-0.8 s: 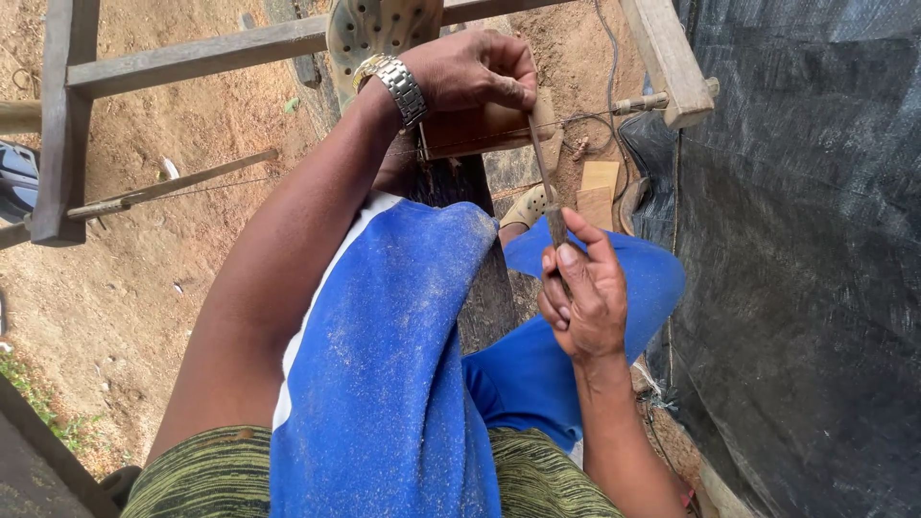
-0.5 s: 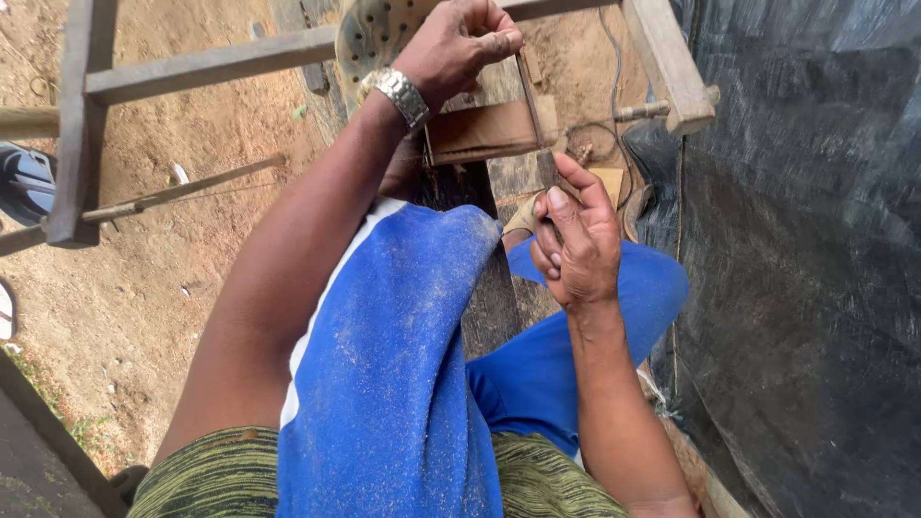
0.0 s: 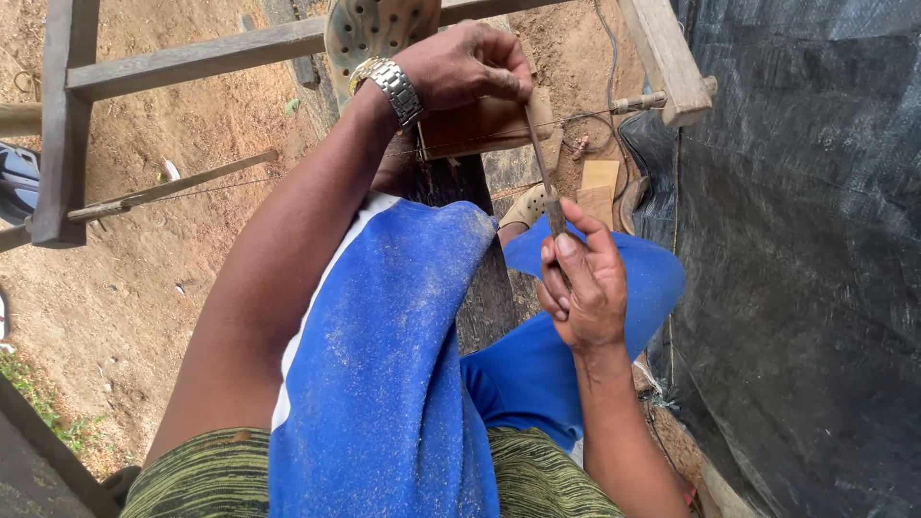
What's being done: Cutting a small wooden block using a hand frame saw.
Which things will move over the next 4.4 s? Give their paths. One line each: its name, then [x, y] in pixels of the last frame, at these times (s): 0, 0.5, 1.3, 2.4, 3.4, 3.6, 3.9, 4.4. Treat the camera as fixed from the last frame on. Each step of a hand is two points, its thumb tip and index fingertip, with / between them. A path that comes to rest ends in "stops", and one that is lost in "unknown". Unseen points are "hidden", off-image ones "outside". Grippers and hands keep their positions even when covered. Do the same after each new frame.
thin metal file with wooden handle: [547, 181] [550, 172] [549, 185] [543, 133] [546, 186] [548, 186] [547, 189] [539, 130]
left hand: [525, 88]/[519, 88] [527, 68]/[521, 70] [527, 86]/[520, 84] [522, 36]/[511, 44] [523, 90]/[518, 90] [527, 95]/[520, 92] [528, 95]/[520, 94] [517, 34]/[508, 49]
right hand: [567, 241]/[567, 204] [570, 234]/[570, 194] [568, 243]/[568, 205] [562, 195]/[564, 158] [566, 245]/[566, 208] [567, 248]/[568, 212] [567, 247]/[568, 211] [559, 194]/[560, 159]

